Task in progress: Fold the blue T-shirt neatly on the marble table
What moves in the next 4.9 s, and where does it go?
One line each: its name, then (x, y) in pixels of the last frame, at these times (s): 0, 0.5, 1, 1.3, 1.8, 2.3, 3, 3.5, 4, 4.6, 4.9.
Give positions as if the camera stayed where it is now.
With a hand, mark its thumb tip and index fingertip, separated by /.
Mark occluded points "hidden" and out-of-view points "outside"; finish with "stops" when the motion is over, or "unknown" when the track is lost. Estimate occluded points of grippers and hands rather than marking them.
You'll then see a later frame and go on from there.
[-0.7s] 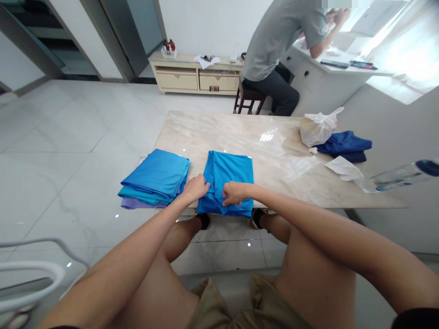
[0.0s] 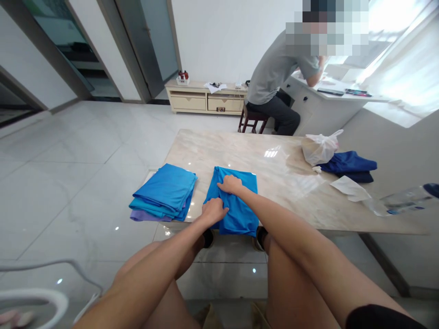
bright blue T-shirt: (233, 201) (231, 202) (229, 200) (230, 199) (230, 198) (235, 195) (237, 194) (238, 196) (238, 197) (240, 173) (243, 180)
left hand: (227, 209)/(223, 212) (224, 198)/(222, 197) (214, 198)/(208, 200) (217, 193)/(210, 193) (210, 195)/(209, 196) (222, 193)/(217, 196) (227, 211)/(230, 213) unknown
right hand: (218, 184)/(224, 183) (224, 172)/(226, 179) (233, 176)/(232, 178) (241, 207)/(249, 209) (245, 230)/(237, 222) (257, 203)/(255, 198) (267, 213)/(264, 211) (264, 195)/(265, 195) (249, 191)/(256, 191) (275, 157)/(276, 164) (276, 159)/(279, 171)

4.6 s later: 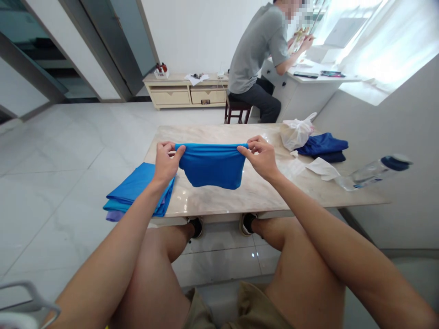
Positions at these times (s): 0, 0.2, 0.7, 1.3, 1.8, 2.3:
bright blue T-shirt: (212, 164) (215, 171) (216, 194) (195, 186) (156, 200) (143, 188)
left hand: (186, 145)/(181, 150) (187, 147)/(180, 160) (199, 176)/(195, 185) (185, 174)/(180, 177) (140, 184)/(139, 184) (122, 207)/(115, 207)
right hand: (237, 146)/(243, 152) (238, 147)/(245, 159) (231, 180)/(238, 179) (211, 185)/(215, 184) (213, 181)/(214, 182) (222, 180)/(223, 183)

